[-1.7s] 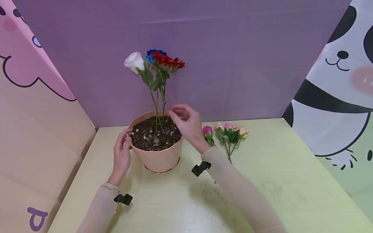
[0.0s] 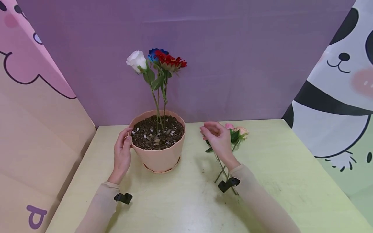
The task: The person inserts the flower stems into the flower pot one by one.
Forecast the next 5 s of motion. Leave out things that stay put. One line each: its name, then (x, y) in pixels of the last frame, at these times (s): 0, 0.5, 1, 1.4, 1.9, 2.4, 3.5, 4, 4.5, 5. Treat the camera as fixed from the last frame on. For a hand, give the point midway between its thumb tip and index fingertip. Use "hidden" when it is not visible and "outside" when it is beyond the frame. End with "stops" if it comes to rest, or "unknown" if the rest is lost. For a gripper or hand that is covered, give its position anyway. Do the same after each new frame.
hot pink rose: (214, 147) (214, 147) (214, 147) (214, 151) (213, 151) (213, 150) (215, 135) (221, 128) (226, 121) (233, 111)
right hand: (208, 126) (218, 134) (222, 143) (221, 149) (220, 152) (219, 150) (222, 137) (225, 130) (230, 125) (235, 115)

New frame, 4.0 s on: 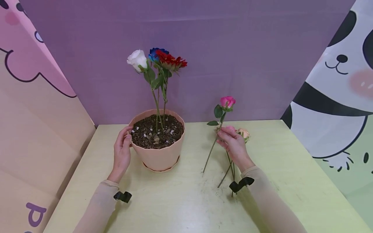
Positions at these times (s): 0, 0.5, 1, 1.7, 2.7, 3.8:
hot pink rose: (220, 126) (226, 119) (233, 110) (233, 93) (200, 92) (186, 90)
right hand: (224, 130) (229, 124) (234, 115) (234, 100) (202, 102) (189, 102)

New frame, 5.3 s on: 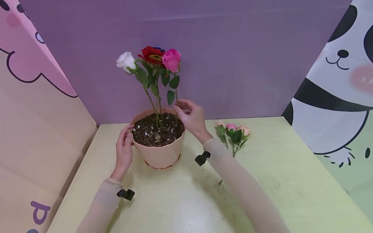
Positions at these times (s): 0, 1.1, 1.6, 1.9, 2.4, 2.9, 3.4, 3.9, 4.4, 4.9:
right hand: (183, 105) (204, 112) (211, 124) (219, 128) (231, 132) (240, 141) (238, 150) (237, 148) (237, 150) (237, 146)

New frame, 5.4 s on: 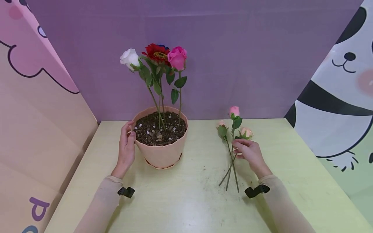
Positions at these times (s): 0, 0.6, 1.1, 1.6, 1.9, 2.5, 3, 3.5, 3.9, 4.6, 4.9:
light pink rose: (233, 138) (232, 131) (229, 125) (229, 118) (226, 115) (227, 115) (228, 106) (212, 105) (194, 106) (167, 96) (165, 98)
right hand: (238, 140) (235, 134) (232, 130) (231, 122) (228, 119) (228, 117) (225, 109) (206, 112) (191, 115) (170, 115) (169, 115)

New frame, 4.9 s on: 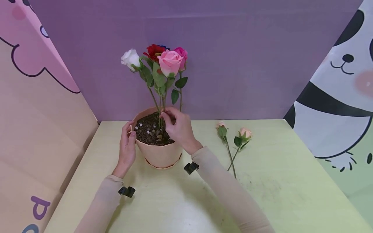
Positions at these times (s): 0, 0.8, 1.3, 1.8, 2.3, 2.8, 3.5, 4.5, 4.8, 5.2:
light pink rose: (165, 98) (161, 91) (166, 90) stops
right hand: (169, 115) (168, 115) (173, 110) (181, 111) (188, 114) (195, 116) (207, 120) (228, 131) (231, 134) (233, 137)

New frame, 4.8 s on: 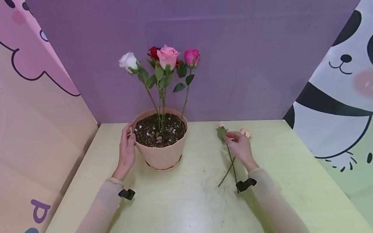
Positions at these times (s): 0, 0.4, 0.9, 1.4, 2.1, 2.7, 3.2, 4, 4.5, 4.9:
peach rose: (228, 147) (228, 147) (228, 147) (227, 148) (227, 147) (224, 142) (223, 139) (222, 138) (216, 141) (213, 139)
peach rose: (246, 135) (246, 135) (246, 135) (246, 135) (246, 135) (234, 154) (232, 150) (230, 148) (239, 160) (239, 160)
right hand: (231, 135) (233, 139) (233, 142) (232, 146) (232, 145) (231, 138) (231, 134) (231, 132) (231, 130) (229, 127)

